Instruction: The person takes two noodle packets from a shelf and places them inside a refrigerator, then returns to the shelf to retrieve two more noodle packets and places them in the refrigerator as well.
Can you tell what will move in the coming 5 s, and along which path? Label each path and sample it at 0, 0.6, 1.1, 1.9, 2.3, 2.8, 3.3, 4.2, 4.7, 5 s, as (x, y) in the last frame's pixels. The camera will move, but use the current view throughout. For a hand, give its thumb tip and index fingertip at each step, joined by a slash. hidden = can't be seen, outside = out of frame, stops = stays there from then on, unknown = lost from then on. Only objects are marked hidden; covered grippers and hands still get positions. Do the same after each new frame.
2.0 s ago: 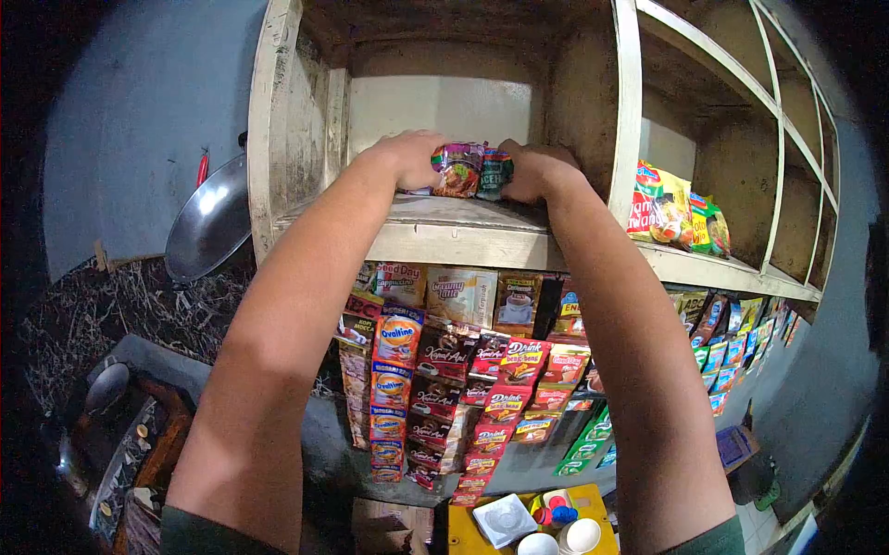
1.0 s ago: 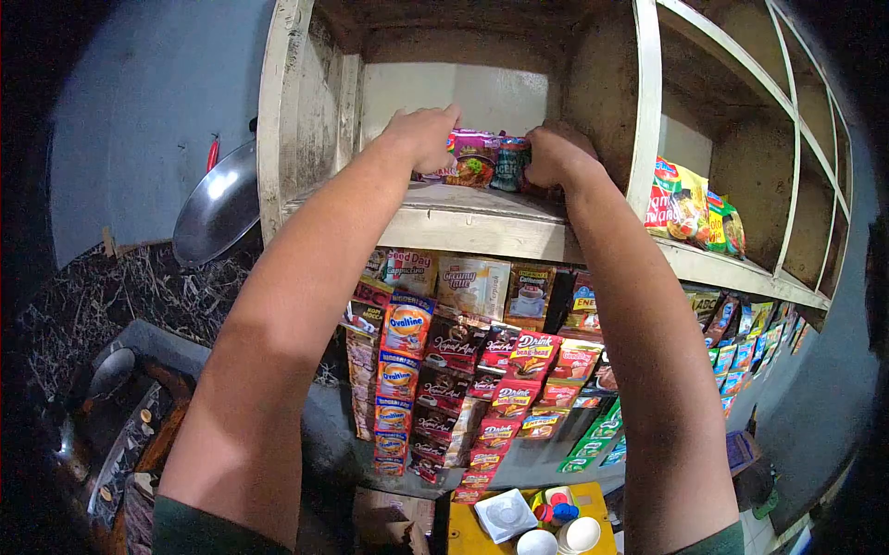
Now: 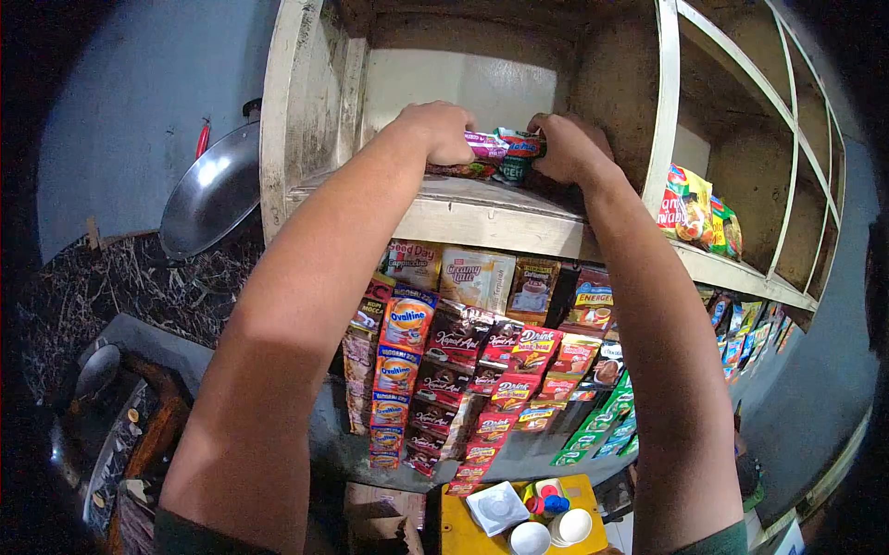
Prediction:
purple noodle packet: (481, 153) (487, 72) (522, 67) outside outside hidden hidden hidden hidden hidden
dark green noodle packet: (518, 155) (548, 99) (711, 196) (601, 523) outside outside hidden hidden hidden hidden
left hand: (461, 158)/(467, 130) (479, 97)/(457, 72) (500, 59)/(479, 48) outside outside unknown
right hand: (542, 160)/(536, 130) (550, 103)/(580, 83) (731, 198)/(736, 173) (615, 516)/(609, 495) outside outside unknown

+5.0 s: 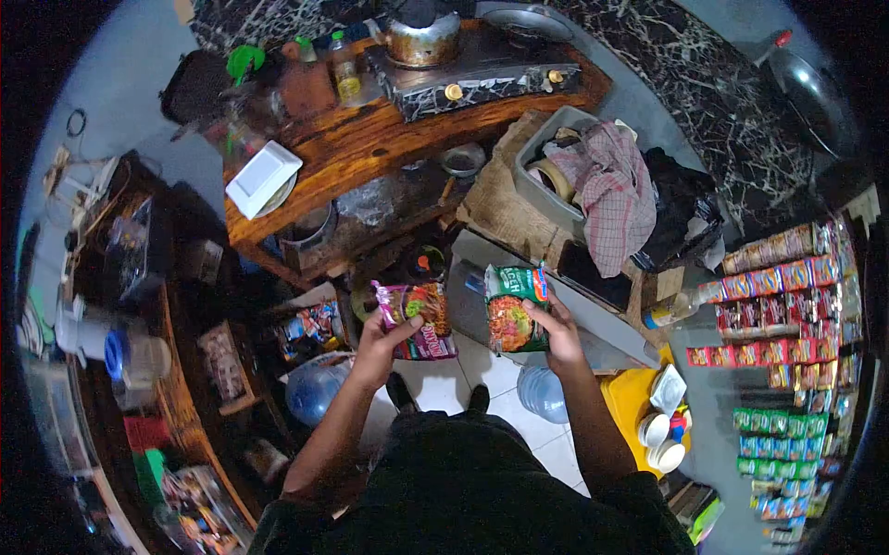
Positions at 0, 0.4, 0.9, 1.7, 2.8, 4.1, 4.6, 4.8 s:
purple noodle packet: (414, 319) (428, 284) (452, 270) (446, 278) (397, 357) (485, 383) (489, 352) (493, 347)
dark green noodle packet: (517, 308) (503, 299) (506, 292) (501, 293) (489, 502) (488, 431) (506, 430) (501, 423)
gray refrigerator door: (549, 312) (549, 312) (549, 312) (556, 312) (572, 429) (550, 449) stops
left hand: (418, 321)/(415, 302) (430, 280)/(437, 267) (450, 264)/(460, 251) (444, 267)/(461, 262) (396, 356)/(418, 348) (485, 381)/(490, 370) (492, 348)/(496, 341) (495, 338)/(499, 332)
right hand: (526, 306)/(525, 286) (514, 294)/(520, 273) (519, 280)/(519, 257) (513, 281)/(516, 260) (496, 500)/(520, 483) (486, 435)/(497, 427) (506, 433)/(522, 432) (503, 426)/(512, 426)

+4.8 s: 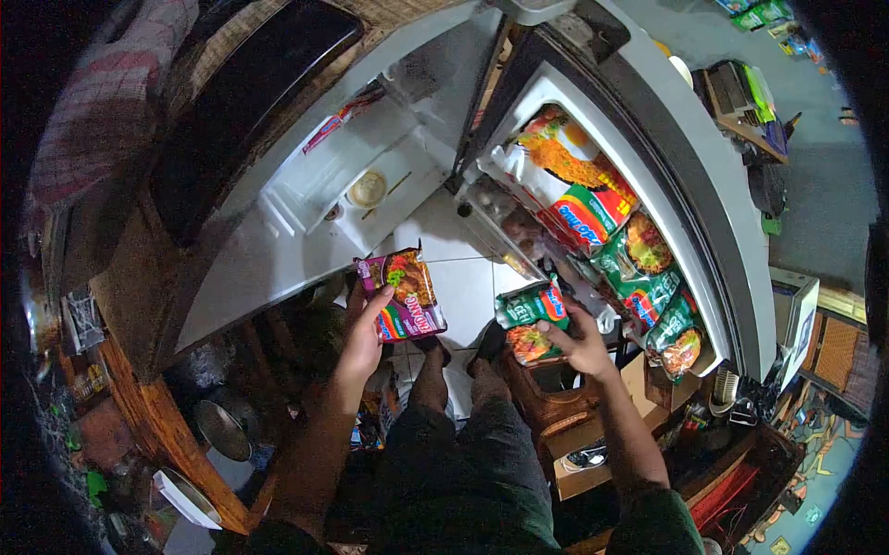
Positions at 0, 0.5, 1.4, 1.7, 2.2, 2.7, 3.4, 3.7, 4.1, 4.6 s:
purple noodle packet: (403, 294) (356, 225) (330, 191) (324, 182) (300, 168) (293, 161) hidden hidden hidden hidden
dark green noodle packet: (533, 322) (435, 234) (384, 197) (388, 199) (363, 190) (357, 189) (331, 173) (295, 169) (294, 167) (290, 184)
left hand: (386, 291)/(382, 270) (339, 226)/(347, 217) (339, 187)/(318, 191) (337, 198)/(323, 180) (301, 187)/(298, 168) (306, 180)/(296, 162) (333, 183)/(316, 163) (292, 174)/(279, 166) (284, 172)/(275, 158) (376, 219)/(360, 198)
right hand: (541, 325)/(546, 300) (446, 229)/(453, 214) (391, 176)/(395, 166) (400, 179)/(404, 172) (370, 170)/(374, 165) (361, 175)/(367, 166) (360, 179)/(365, 166) (361, 180)/(364, 170) (360, 184)/(360, 177) (408, 223)/(403, 213)

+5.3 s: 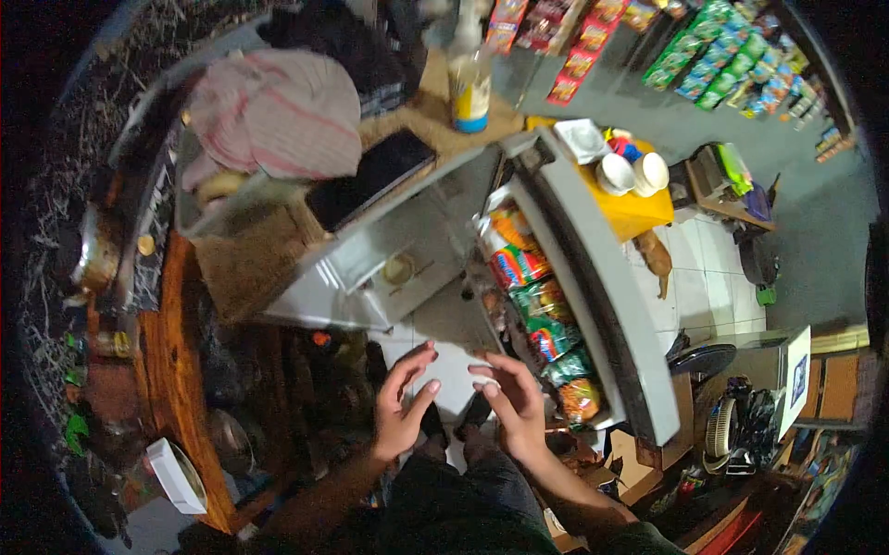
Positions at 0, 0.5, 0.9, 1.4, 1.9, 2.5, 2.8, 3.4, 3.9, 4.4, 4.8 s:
gray refrigerator door: (583, 291) (529, 287) (500, 276) (458, 270) (433, 272) (420, 259) stops
left hand: (436, 385)/(430, 355) (420, 453)/(432, 425) (455, 474)/(468, 446) (410, 455)/(412, 423) unknown
right hand: (484, 388)/(487, 357) (596, 455)/(601, 430) (494, 487)/(503, 455) (440, 490)/(439, 453) (507, 459)/(510, 424) (653, 386)/(651, 357) (721, 326)/(716, 305) (776, 163)/(770, 146) unknown

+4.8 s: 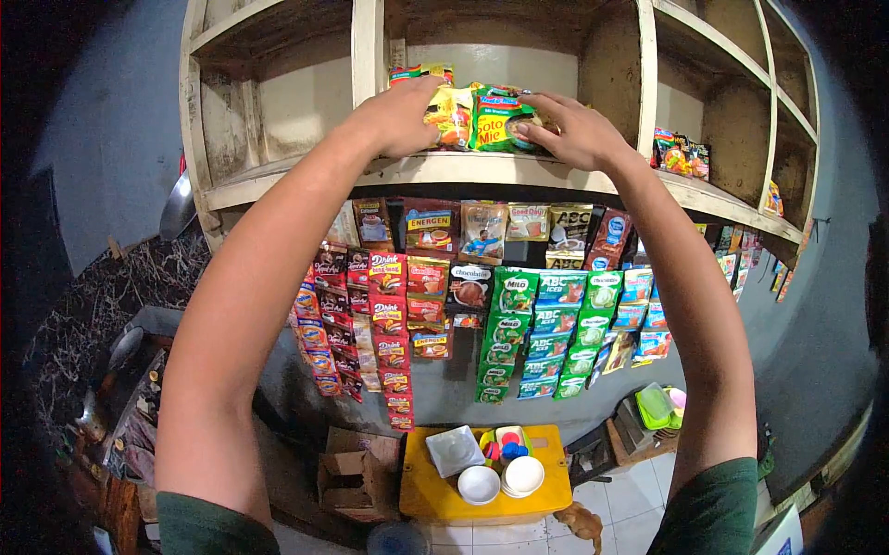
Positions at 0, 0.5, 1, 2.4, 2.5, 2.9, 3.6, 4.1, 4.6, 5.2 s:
yellow and red noodle packet: (444, 118) (448, 115) (446, 102) outside outside outside hidden hidden hidden outside
green and yellow Soto Mie packet: (508, 119) (518, 125) (544, 117) outside outside outside outside outside outside (167, 542)
left hand: (433, 123)/(439, 77) (435, 131)/(432, 80) (437, 128)/(430, 77) outside outside outside unknown
right hand: (521, 128)/(527, 96) (527, 127)/(541, 97) (550, 129)/(558, 89) outside outside outside outside outside outside (160, 545)/(162, 532)

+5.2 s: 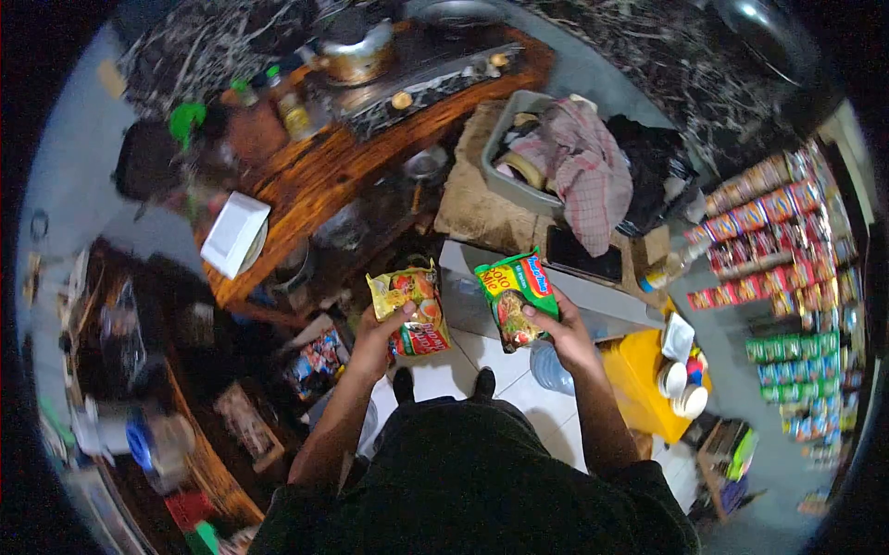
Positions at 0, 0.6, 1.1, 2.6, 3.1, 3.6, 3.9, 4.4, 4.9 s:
yellow and red noodle packet: (408, 311) (428, 287) (442, 284) (395, 327) (416, 326) (476, 359) (502, 379) (483, 359) (492, 317)
green and yellow Soto Mie packet: (518, 300) (522, 360) (547, 392) (513, 392) (507, 407) (542, 450) (565, 465) (515, 402) (513, 367)
gray refrigerator door: (542, 298) (542, 298) (538, 304) (532, 334) (572, 369) (591, 389) stops
left hand: (410, 305)/(410, 294) (432, 277)/(442, 269) (447, 270)/(457, 257) (397, 323)/(432, 304) (413, 315)/(434, 310) (474, 347)/(495, 342) (504, 370)/(520, 358) (486, 356)/(492, 345) (499, 314)/(498, 309)
right hand: (526, 310)/(527, 284) (524, 372)/(536, 353) (553, 405)/(563, 386) (513, 410)/(534, 387) (508, 421)/(527, 403) (543, 462)/(554, 448) (559, 476)/(576, 468) (507, 412)/(527, 402) (507, 371)/(518, 368)

